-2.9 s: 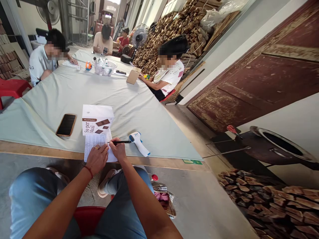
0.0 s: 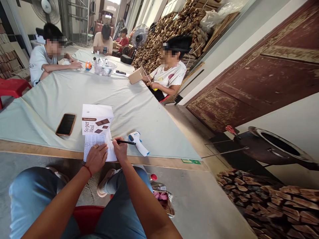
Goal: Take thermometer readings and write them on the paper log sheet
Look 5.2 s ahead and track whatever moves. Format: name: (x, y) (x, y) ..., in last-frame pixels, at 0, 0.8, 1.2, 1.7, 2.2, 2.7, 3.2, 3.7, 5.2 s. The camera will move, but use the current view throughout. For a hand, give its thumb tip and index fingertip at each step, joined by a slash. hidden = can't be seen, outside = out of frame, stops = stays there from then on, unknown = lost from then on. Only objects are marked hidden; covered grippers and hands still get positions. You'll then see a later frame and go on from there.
black pen: (124, 141) (114, 144) (114, 144) (114, 144) (114, 144) (114, 144) (114, 144) (120, 143) (122, 141)
white and blue infrared thermometer: (138, 143) (135, 138) (106, 131) (102, 131) (107, 133) (129, 137) (138, 144) stops
white Super Meal box: (97, 119) (94, 115) (93, 113) (94, 113) (94, 113) (95, 114) (97, 119) stops
left hand: (107, 153)/(109, 149) (87, 123)/(83, 120) (84, 118)/(85, 121) (85, 119)/(86, 121) (85, 120)/(85, 121) (85, 121)/(86, 121) (87, 128)/(87, 124) (101, 147)/(101, 145) (111, 154)/(112, 149)
right hand: (114, 140)/(114, 141) (134, 144)/(137, 141) (103, 131)/(101, 137) (98, 131)/(97, 132) (104, 134)/(102, 133) (125, 139)/(128, 135) (119, 141)/(120, 137) (122, 140)/(119, 134) (113, 142)/(112, 143)

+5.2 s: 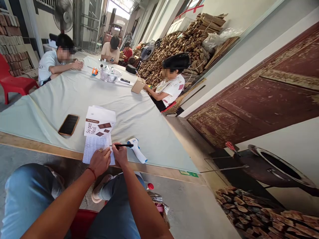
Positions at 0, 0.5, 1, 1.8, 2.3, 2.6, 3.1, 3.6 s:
black pen: (122, 145) (122, 145) (123, 145) (123, 145) (123, 145) (123, 145) (128, 147) (115, 142)
left hand: (110, 156)/(112, 152) (110, 157)/(112, 152) (110, 157)/(111, 152) (110, 157)/(112, 152) (110, 157)/(112, 152) (110, 157)/(112, 152) (110, 157)/(112, 153) (83, 127)/(79, 117)
right hand: (113, 145)/(111, 146) (114, 145)/(112, 146) (115, 145)/(113, 146) (115, 145)/(113, 146) (115, 145)/(113, 146) (115, 145)/(113, 146) (118, 143)/(116, 143) (122, 137)/(119, 128)

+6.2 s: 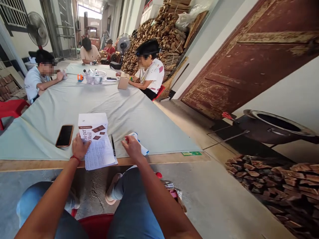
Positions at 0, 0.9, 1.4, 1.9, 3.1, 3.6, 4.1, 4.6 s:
black pen: (113, 146) (119, 149) (117, 146) (114, 148) (113, 149) (120, 148) (111, 148) (110, 149)
left hand: (90, 141)/(83, 134) (100, 155)/(101, 151) stops
right hand: (123, 141)/(123, 137) (116, 144)/(110, 143) (109, 148)/(109, 150) (108, 150)/(108, 150) (108, 150)/(108, 151) (115, 145)/(116, 147) (109, 149)/(109, 150) (109, 149)/(109, 150)

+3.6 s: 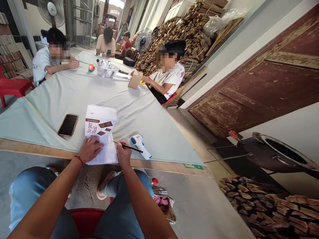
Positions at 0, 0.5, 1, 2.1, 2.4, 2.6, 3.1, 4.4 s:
black pen: (128, 147) (120, 145) (120, 145) (126, 149) (126, 142) (135, 133) (135, 133) hidden
white and blue infrared thermometer: (141, 146) (141, 146) (141, 146) (141, 146) (141, 146) (142, 141) (113, 134) (120, 141)
white Super Meal box: (101, 120) (101, 120) (101, 120) (101, 120) (97, 119) (99, 115) stops
left hand: (100, 149)/(104, 146) (101, 149)/(104, 146) (101, 149)/(104, 146) (93, 141)/(92, 140) (88, 129)/(86, 121) (90, 127)/(88, 119) (87, 123)/(88, 121) (89, 124)/(88, 121)
right hand: (118, 142)/(118, 144) (111, 144)/(111, 146) (111, 145)/(110, 146) (117, 142)/(114, 141) (117, 138)/(112, 134) (131, 138)/(135, 130) (108, 133)/(107, 140) (114, 142)/(109, 138)

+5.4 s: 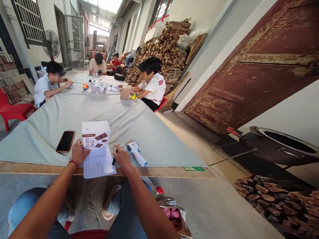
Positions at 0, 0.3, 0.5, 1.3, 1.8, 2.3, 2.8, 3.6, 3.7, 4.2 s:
black pen: (115, 157) (120, 154) (123, 153) (115, 155) (115, 156) (116, 156) (117, 155) stops
left hand: (89, 149)/(83, 141) (96, 157)/(96, 154) (101, 161)/(103, 158) (102, 163)/(106, 161) stops
right hand: (116, 152)/(114, 147) (119, 151)/(118, 149) (121, 148)/(116, 149) (111, 156)/(111, 157) (111, 156)/(111, 157) (111, 156)/(112, 158) (112, 156)/(112, 157) stops

